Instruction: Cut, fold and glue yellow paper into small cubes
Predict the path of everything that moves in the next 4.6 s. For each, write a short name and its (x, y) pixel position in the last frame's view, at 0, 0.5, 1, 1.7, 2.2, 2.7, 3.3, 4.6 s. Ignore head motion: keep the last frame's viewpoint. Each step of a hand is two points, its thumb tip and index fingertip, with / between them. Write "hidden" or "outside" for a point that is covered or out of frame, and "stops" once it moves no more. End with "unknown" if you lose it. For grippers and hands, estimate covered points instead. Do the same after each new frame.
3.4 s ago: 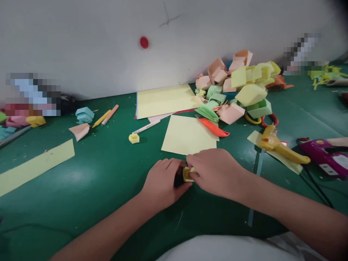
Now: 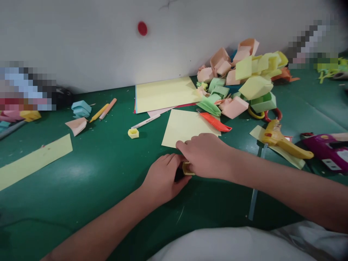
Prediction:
small yellow paper box with zigzag-folded strip: (187, 169) (192, 166) stops
left hand: (188, 175)/(184, 166) (187, 176)/(187, 164) (188, 175)/(186, 164) (189, 177)/(189, 170) (186, 174)/(189, 169) (186, 174)/(189, 169) (187, 175)/(190, 168) (185, 174)/(184, 154)
right hand: (190, 163)/(186, 152) (218, 131)/(209, 134) (206, 164)/(193, 155) (192, 160)/(190, 160) (192, 160)/(191, 161) (192, 161)/(191, 161) (192, 161)/(190, 160) (193, 161)/(186, 155)

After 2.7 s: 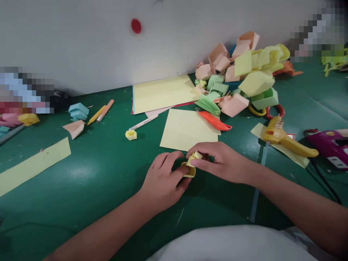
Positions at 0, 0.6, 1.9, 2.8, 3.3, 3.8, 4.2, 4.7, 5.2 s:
small yellow paper box with zigzag-folded strip: (191, 166) (191, 165) (189, 166) (186, 165) (185, 165) stops
left hand: (185, 176)/(188, 170) (185, 177)/(189, 169) (184, 176)/(182, 156) (183, 172)/(180, 154) (183, 172)/(180, 159) (178, 166)/(183, 161) stops
right hand: (190, 163)/(190, 163) (190, 163)/(189, 161) (192, 163)/(184, 157) (188, 168)/(187, 161) (187, 169)/(186, 163) (187, 169)/(182, 159) (187, 167)/(185, 161) stops

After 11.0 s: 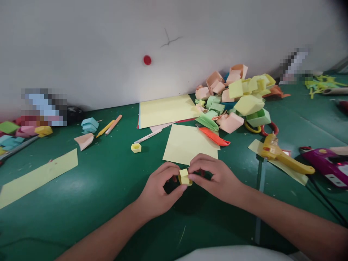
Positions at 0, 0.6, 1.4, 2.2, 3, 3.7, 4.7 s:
yellow hot glue gun: (277, 153) (277, 153) (277, 153) (277, 153) (262, 156) (236, 161) (227, 172)
right hand: (190, 176)/(188, 177) (190, 178)/(189, 181) (192, 176)/(191, 178) (292, 165)/(287, 146) unknown

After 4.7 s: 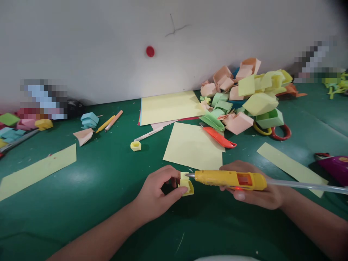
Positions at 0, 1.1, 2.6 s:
right hand: (235, 198)/(227, 194) (233, 200)/(231, 195) (235, 198)/(234, 195)

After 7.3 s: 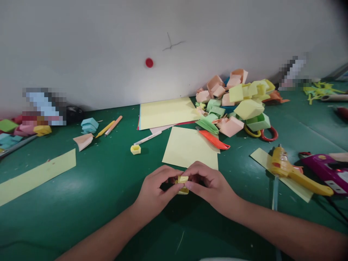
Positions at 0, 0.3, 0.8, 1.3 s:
left hand: (182, 182)/(183, 176) (181, 182)/(181, 178) (181, 182)/(180, 180) (184, 188)/(187, 182)
right hand: (186, 182)/(183, 179) (188, 180)/(187, 173) (194, 172)/(189, 163) (194, 178)/(188, 178)

